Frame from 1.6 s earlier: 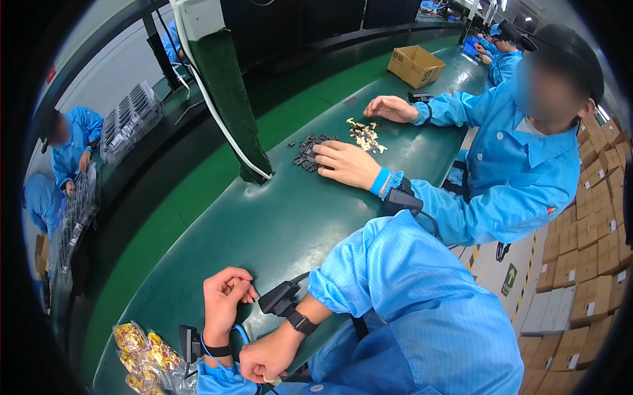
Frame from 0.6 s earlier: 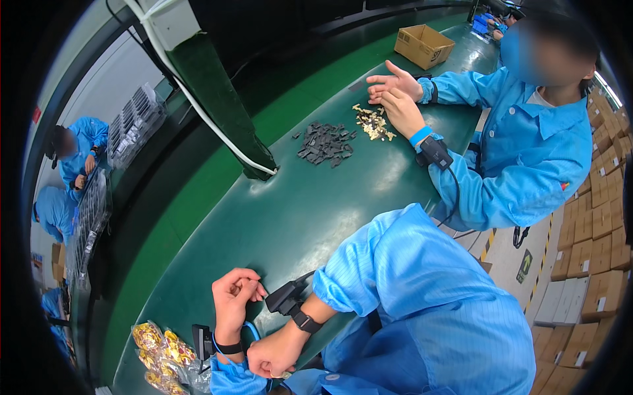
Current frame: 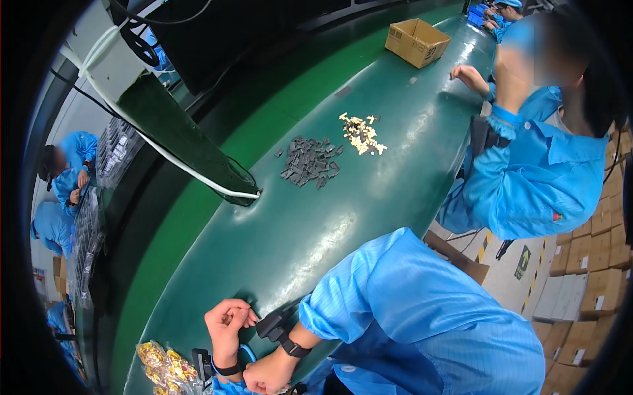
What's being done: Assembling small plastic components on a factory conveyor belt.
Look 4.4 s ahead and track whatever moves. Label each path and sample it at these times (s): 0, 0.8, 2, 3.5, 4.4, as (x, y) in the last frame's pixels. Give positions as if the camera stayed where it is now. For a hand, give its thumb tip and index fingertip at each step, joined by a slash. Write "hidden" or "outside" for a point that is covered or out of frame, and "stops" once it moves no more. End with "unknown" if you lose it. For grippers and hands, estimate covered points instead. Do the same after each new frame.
left hand: (245, 309)/(248, 307) (243, 311)/(244, 310) (246, 309)/(248, 305) (281, 300)/(273, 292) (264, 292)/(266, 291)
right hand: (271, 390)/(276, 391) (265, 389)/(264, 390) (270, 386)/(271, 388) (285, 373)/(287, 371) (287, 374)/(282, 375)

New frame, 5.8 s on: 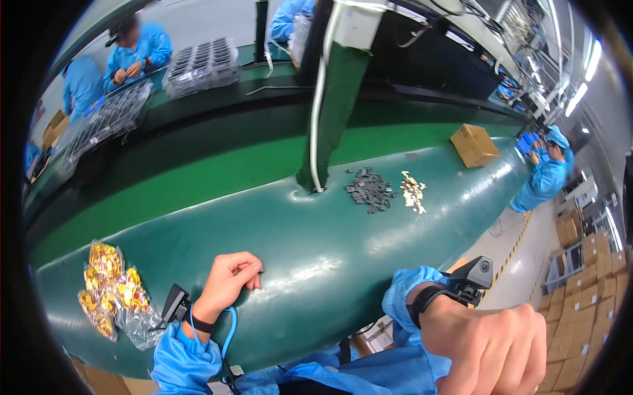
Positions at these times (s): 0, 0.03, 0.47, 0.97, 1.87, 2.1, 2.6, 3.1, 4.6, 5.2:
left hand: (263, 266)/(265, 273) (261, 267)/(264, 274) (256, 265)/(257, 274) (253, 266)/(255, 274) (264, 264)/(266, 271) (255, 262)/(261, 268) (267, 261)/(269, 269) (274, 250)/(274, 253) (236, 250)/(251, 262) (238, 254)/(256, 262)
right hand: outside/(490, 390) outside/(491, 390) (555, 329)/(523, 314) (457, 355)/(499, 334) (360, 376)/(411, 360) (295, 258)/(252, 240) (264, 232)/(236, 225) (290, 206)/(286, 210) (223, 306)/(200, 289) (229, 306)/(206, 286)

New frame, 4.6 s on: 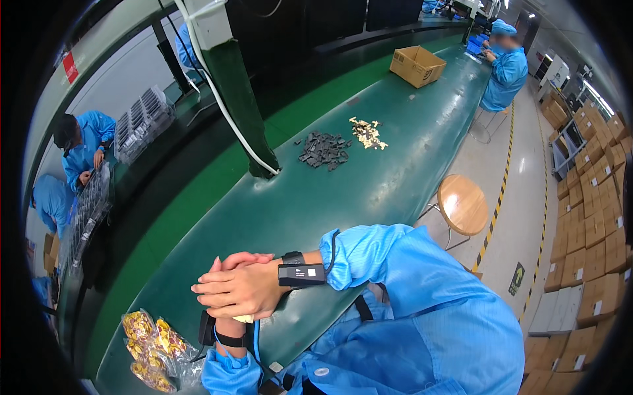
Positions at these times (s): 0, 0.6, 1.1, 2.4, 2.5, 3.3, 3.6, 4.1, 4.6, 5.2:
handful of small cream plastic parts: hidden hidden hidden (372, 139) (370, 139) (332, 217) (302, 275) stops
left hand: (226, 261)/(245, 265) (229, 263)/(248, 264) (228, 258)/(246, 256) (245, 256)/(257, 262) (246, 256)/(258, 263) (248, 258)/(259, 264) (249, 257)/(260, 263) (276, 272)/(271, 260) (300, 291)/(299, 276) (308, 294)/(309, 279)
right hand: (238, 314)/(213, 308) (241, 311)/(214, 302) (240, 306)/(215, 295) (381, 161)/(380, 137) (378, 159)/(375, 137) (353, 243)/(339, 227) (325, 278)/(309, 267) (275, 183)/(267, 181) (281, 185)/(273, 182) (335, 136)/(327, 128)

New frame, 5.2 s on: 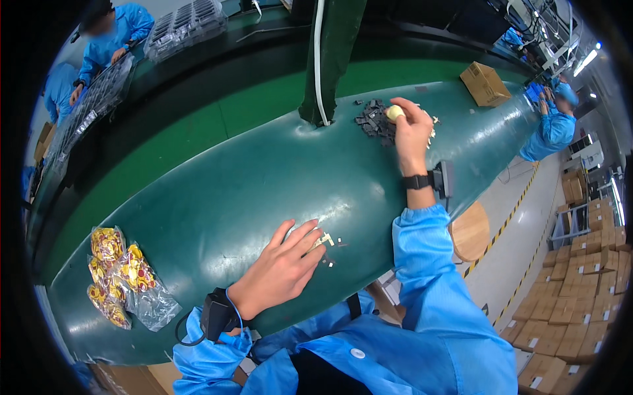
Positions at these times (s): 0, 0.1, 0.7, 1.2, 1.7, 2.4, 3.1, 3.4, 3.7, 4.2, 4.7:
handful of small black plastic parts: (376, 123) (374, 122) (315, 167) (293, 197) (293, 197) hidden hidden hidden hidden hidden hidden
left hand: (314, 265)/(322, 250) (312, 264)/(320, 249) (312, 260)/(320, 245) (313, 258)/(316, 247) (311, 261)/(307, 255) (315, 191)/(303, 165) (296, 190)/(291, 168) (292, 193)/(293, 168) (286, 191)/(290, 168) (282, 190)/(281, 187) (286, 198)/(281, 185)
right hand: (397, 113)/(392, 101) (386, 113)/(379, 103) (320, 158)/(312, 152) (298, 153)/(284, 151) (236, 199)/(226, 203) (293, 126)/(287, 132) (327, 139)/(320, 146) (324, 205)/(319, 213) (299, 240)/(294, 237) (299, 216)/(294, 221) (286, 131)/(284, 140)

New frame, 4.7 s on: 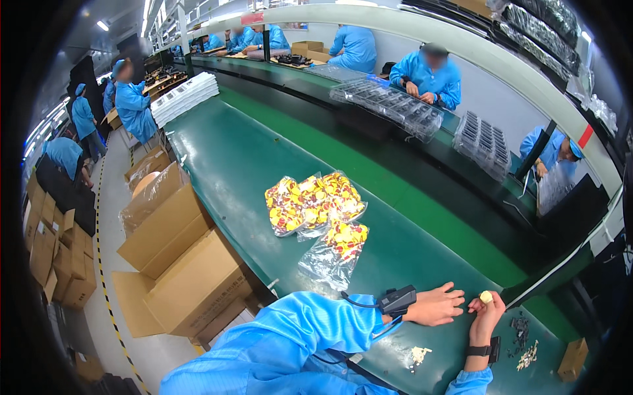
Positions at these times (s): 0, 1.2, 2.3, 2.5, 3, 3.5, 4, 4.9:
left hand: (450, 322)/(454, 313) (435, 320)/(438, 316) (436, 319)/(442, 313) (433, 323)/(439, 317) (434, 324)/(438, 319) (439, 318)/(442, 314) (452, 311)/(442, 307) unknown
right hand: (488, 293)/(482, 295) (473, 306)/(470, 304) (473, 305)/(471, 304) (473, 304)/(470, 303) (474, 305)/(470, 303) (472, 305)/(469, 303) stops

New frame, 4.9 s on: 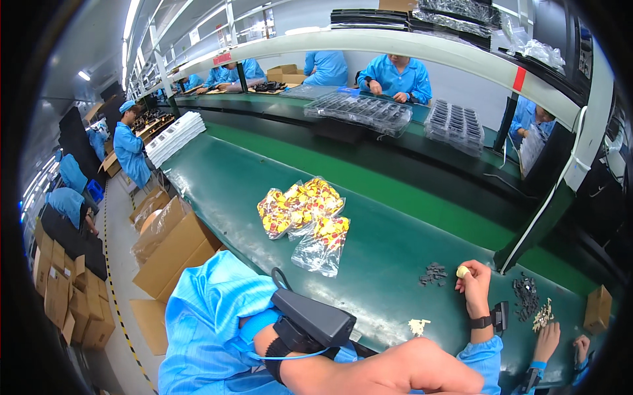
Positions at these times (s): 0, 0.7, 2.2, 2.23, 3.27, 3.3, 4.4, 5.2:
left hand: outside outside (405, 232)/(389, 244) (406, 232)/(390, 244) (409, 239)/(394, 249) (408, 239)/(393, 249) (416, 243)/(398, 252) (415, 244)/(398, 253)
right hand: (464, 272)/(459, 270) (465, 273)/(460, 271) (449, 265)/(446, 265) (449, 266)/(446, 265) (448, 264)/(444, 263) (447, 262)/(444, 262) (467, 248)/(465, 246) (462, 256)/(458, 254)

